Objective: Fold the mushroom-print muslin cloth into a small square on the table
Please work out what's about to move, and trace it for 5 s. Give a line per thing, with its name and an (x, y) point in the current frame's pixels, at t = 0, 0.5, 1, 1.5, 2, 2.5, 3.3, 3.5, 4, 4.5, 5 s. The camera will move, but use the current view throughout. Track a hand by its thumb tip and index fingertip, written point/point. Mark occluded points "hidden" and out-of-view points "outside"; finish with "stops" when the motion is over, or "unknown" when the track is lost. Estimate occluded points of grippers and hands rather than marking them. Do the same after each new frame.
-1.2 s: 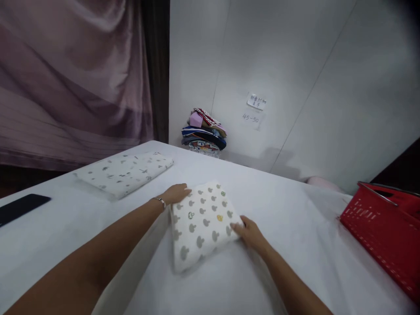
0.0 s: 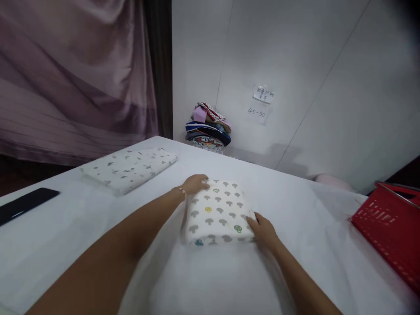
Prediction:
left hand: (209, 188)/(208, 181) (195, 210)/(191, 196) (194, 228)/(192, 211) (181, 228)/(185, 217) (199, 225)/(204, 205) (208, 227)/(211, 214) (199, 216)/(199, 204) (194, 214)/(197, 203) (195, 214)/(199, 205) (211, 201)/(207, 189) (212, 203)/(209, 190)
right hand: (247, 217)/(248, 215) (250, 229)/(255, 217) (253, 230)/(257, 218) (249, 233)/(252, 219) (254, 226)/(255, 220) (248, 216)/(250, 220) (250, 217)/(252, 224) (251, 219)/(252, 222) (222, 240)/(230, 218) (224, 243)/(230, 220) (227, 193)/(239, 186)

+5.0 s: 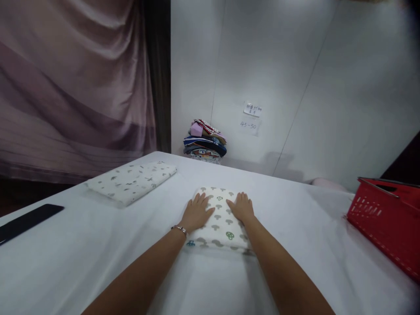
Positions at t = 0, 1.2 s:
left hand: (212, 209)/(209, 197) (216, 197)/(212, 189)
right hand: (226, 199)/(237, 192) (218, 200)/(224, 191)

